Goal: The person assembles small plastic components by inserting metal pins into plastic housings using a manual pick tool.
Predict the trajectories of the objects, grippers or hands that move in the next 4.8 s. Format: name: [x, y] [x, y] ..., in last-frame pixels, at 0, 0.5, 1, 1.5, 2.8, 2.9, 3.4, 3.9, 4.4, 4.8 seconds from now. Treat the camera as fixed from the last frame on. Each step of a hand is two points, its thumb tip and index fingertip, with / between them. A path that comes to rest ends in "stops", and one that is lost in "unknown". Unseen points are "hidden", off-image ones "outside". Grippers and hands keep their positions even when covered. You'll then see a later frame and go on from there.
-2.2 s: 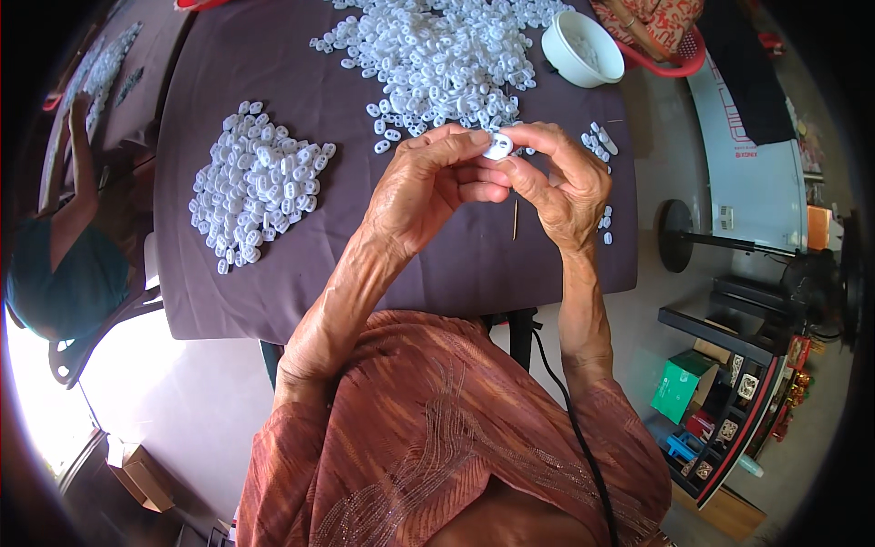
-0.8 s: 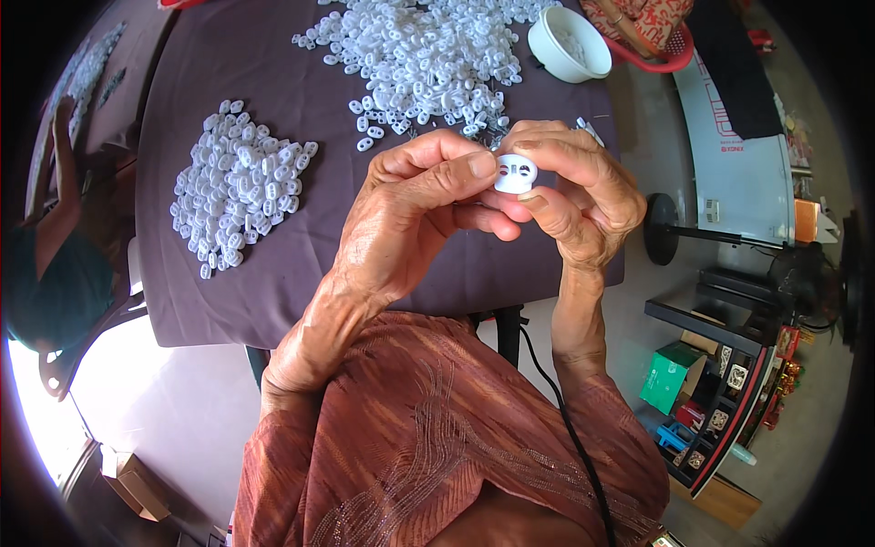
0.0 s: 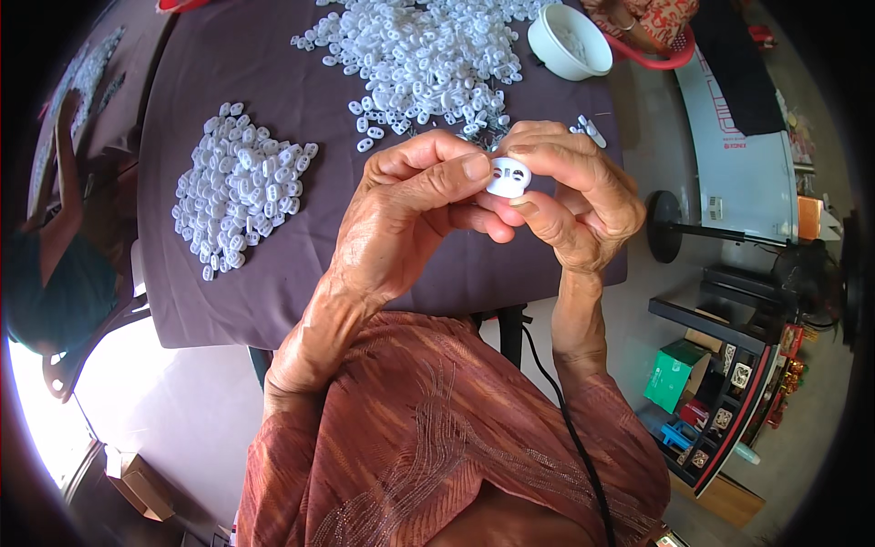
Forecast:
white oval plastic cord lock: [507, 176] [507, 175] [512, 176] [523, 170] [498, 157] [492, 146] [494, 139] [497, 135] [509, 129] [532, 121]
thin wooden pick: [503, 219] [503, 219] [503, 219] [503, 219] [503, 219] [503, 219] [502, 201] [498, 209] [505, 206] [597, 179]
left hand: [469, 155]/[494, 171] [473, 152]/[497, 173] [473, 148]/[501, 170] [485, 144]/[513, 163] [481, 160]/[497, 154] [475, 149]/[489, 148] [476, 137]/[491, 138] [477, 132]/[493, 134] [482, 124]/[501, 129] [506, 118]/[515, 121]
right hand: [510, 197]/[524, 155] [514, 193]/[527, 154] [508, 195]/[535, 156] [517, 192]/[548, 151] [508, 173]/[524, 139] [516, 169]/[525, 137] [500, 209]/[513, 212] [506, 211]/[513, 214] [511, 216]/[517, 216] [603, 195]/[611, 181]

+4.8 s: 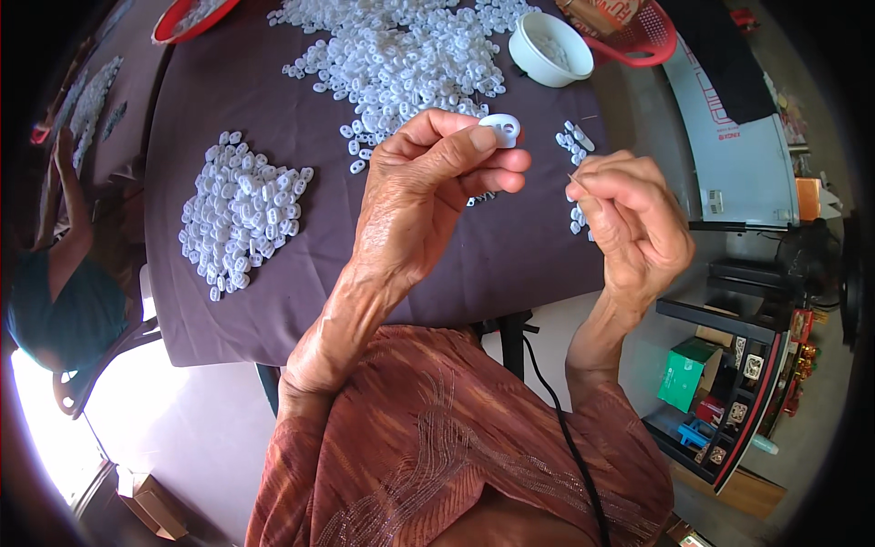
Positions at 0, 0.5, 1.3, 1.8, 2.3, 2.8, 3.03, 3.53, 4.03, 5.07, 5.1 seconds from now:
thin wooden pick: [573, 179] [541, 148] [526, 145] [521, 132] [526, 139] [523, 137] [510, 137] [522, 138] [516, 135] stops
right hand: [578, 193]/[583, 179] [557, 162]/[566, 150] [546, 151]/[552, 142] [546, 142]/[549, 132] [544, 152]/[550, 142] [539, 150]/[541, 138] [527, 149]/[529, 137] [544, 153]/[546, 140] [538, 153]/[540, 134] stops

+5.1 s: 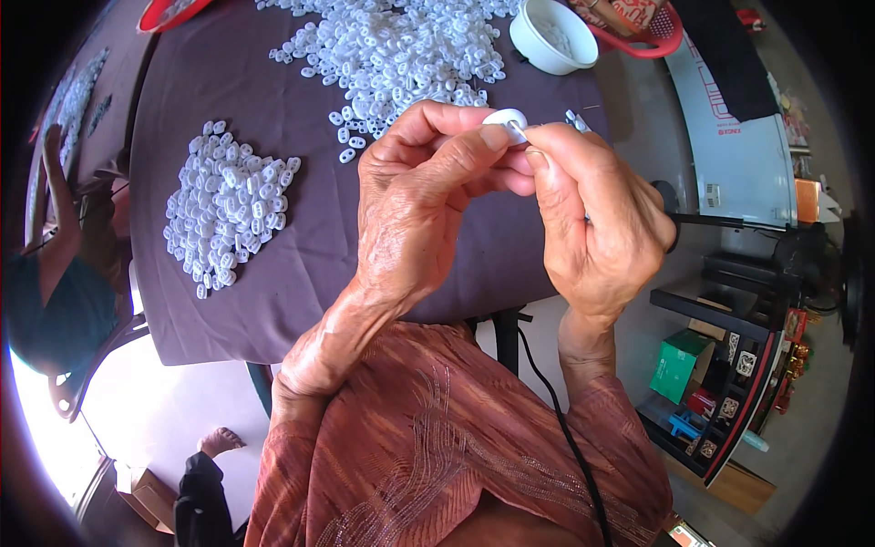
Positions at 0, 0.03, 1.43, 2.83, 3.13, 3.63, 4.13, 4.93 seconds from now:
white oval plastic cord lock: [505, 126] [505, 127] [493, 121] [506, 152] [515, 134] [512, 131] [495, 136] [498, 126]
thin wooden pick: [521, 133] [521, 133] [513, 122] [489, 218] stops
left hand: [487, 129]/[494, 121] [487, 130]/[494, 122] [458, 112]/[484, 120] [481, 136]/[495, 145] [485, 135]/[500, 128] [483, 136]/[490, 135] [479, 137]/[483, 143] [486, 139]/[489, 136]
right hand: [545, 151]/[559, 134] [542, 152]/[557, 135] [550, 153]/[556, 130] [514, 162]/[520, 125] [530, 140]/[531, 115] [534, 129]/[527, 111] [505, 136]/[499, 121] [507, 119]/[501, 105]

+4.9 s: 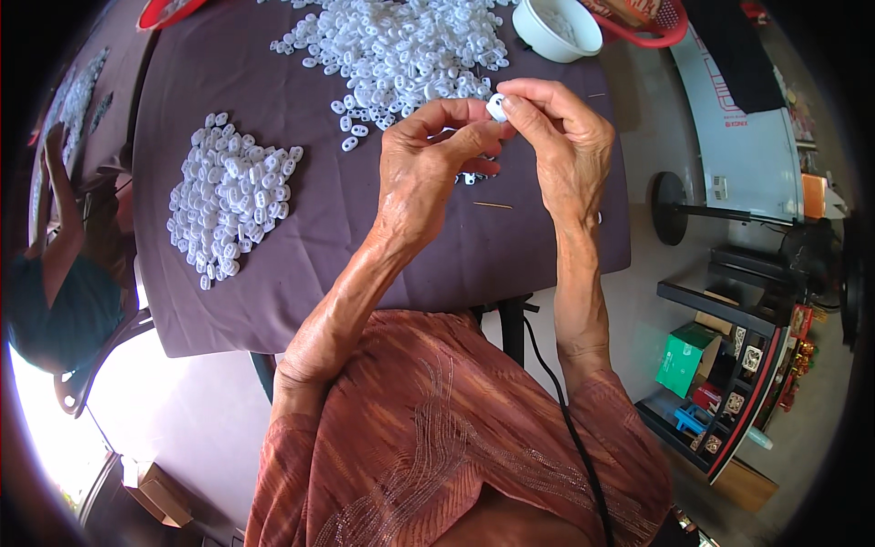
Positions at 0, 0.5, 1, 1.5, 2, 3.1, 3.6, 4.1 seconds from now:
white oval plastic cord lock: [498, 108] [487, 113] [481, 113] [492, 115] [510, 170] [583, 168] stops
white oval plastic housing: [349, 142] [349, 142] [349, 142] [349, 142] [349, 142] [349, 142] [360, 137] [371, 132]
left hand: [487, 123]/[491, 121] [476, 117]/[479, 126] [454, 106]/[472, 114] [468, 111]/[483, 119] [466, 184]/[465, 176] [369, 174]/[367, 169] [356, 142]/[349, 134] [365, 138]/[372, 131]
right hand: [509, 103]/[503, 89] [501, 108]/[493, 98] [500, 115]/[497, 106] [504, 124]/[500, 110] [516, 169]/[512, 167] [583, 165]/[591, 166] [448, 173]/[449, 169] [426, 185]/[431, 186]

